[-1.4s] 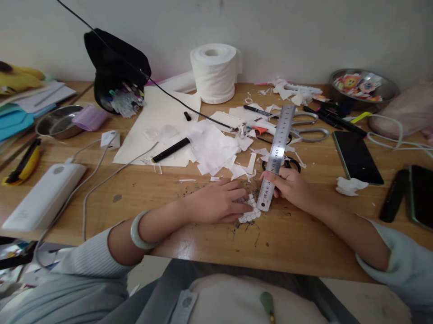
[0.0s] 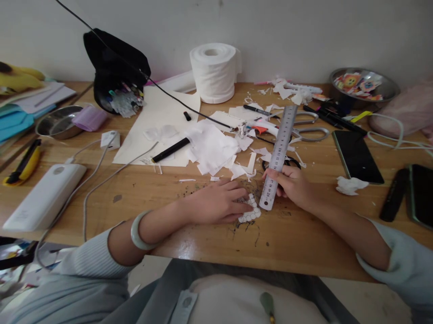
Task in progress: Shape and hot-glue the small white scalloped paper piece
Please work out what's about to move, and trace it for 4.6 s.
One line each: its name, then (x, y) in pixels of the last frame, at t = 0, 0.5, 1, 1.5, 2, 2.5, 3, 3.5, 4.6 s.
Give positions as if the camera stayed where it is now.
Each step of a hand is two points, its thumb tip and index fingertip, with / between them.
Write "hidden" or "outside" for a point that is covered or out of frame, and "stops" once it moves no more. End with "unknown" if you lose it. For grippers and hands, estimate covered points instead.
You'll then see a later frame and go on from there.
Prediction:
steel ruler: (278, 157) (274, 159) (274, 159) (274, 159) (275, 158) (272, 161) (272, 160) (271, 160) (268, 161)
right hand: (264, 171)/(263, 183) (262, 174)/(262, 186) (262, 174)/(261, 185) (262, 174)/(261, 185) (264, 173)/(262, 184) (261, 175)/(261, 187) (261, 176)/(260, 187) (260, 176)/(260, 187) (258, 180)/(267, 193)

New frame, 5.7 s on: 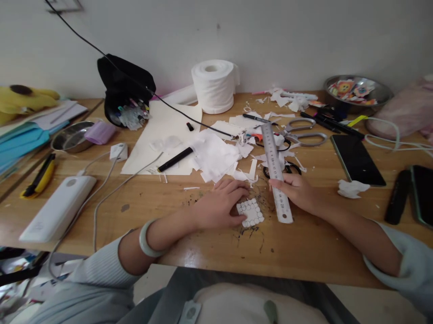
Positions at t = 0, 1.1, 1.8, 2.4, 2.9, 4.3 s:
steel ruler: (276, 174) (262, 165) stops
left hand: (244, 217)/(251, 200) (242, 212)/(241, 210) (248, 208)/(241, 210) (249, 204)/(246, 209) (249, 204)/(244, 210) (251, 205)/(248, 210)
right hand: (270, 181)/(275, 192) (259, 206)/(255, 209) (259, 205)/(259, 208) (258, 200)/(255, 203) (258, 197)/(260, 207) (261, 192)/(261, 204)

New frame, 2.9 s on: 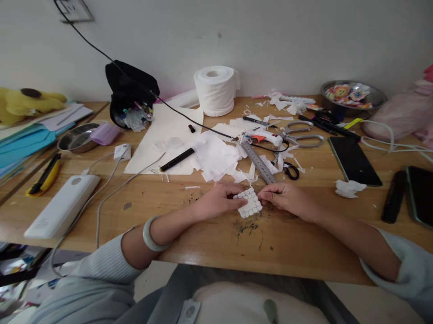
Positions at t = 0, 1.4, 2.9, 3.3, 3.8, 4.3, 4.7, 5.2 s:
left hand: (248, 201)/(243, 208) (251, 203)/(248, 208) (248, 200)/(241, 199) (244, 196)/(242, 194) (243, 197)/(243, 200) (233, 177)/(233, 188) (244, 192)/(238, 196) (242, 187)/(234, 198)

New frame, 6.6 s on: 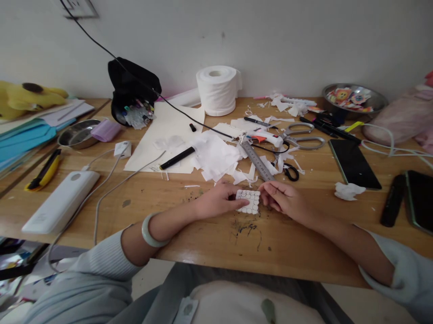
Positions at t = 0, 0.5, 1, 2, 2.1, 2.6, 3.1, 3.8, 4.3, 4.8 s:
small white scalloped paper piece: (248, 202) (250, 205) (247, 202) (246, 216) (246, 216) (244, 213) (244, 212) (251, 191) (249, 195) (252, 192)
left hand: (249, 203)/(243, 208) (249, 203)/(241, 209) (248, 200)/(245, 204) (253, 208)/(246, 215) (253, 207)/(245, 215) (251, 207)/(243, 212) (252, 206)/(246, 212) (250, 202)/(251, 203) (239, 194)/(255, 179) (247, 187)/(243, 188)
right hand: (262, 187)/(259, 197) (258, 196)/(257, 202) (256, 199)/(255, 203) (251, 208)/(253, 213) (251, 207)/(254, 211) (252, 206)/(254, 211) (250, 207)/(255, 212) (263, 193)/(261, 193) (257, 197)/(257, 201) (258, 193)/(260, 198)

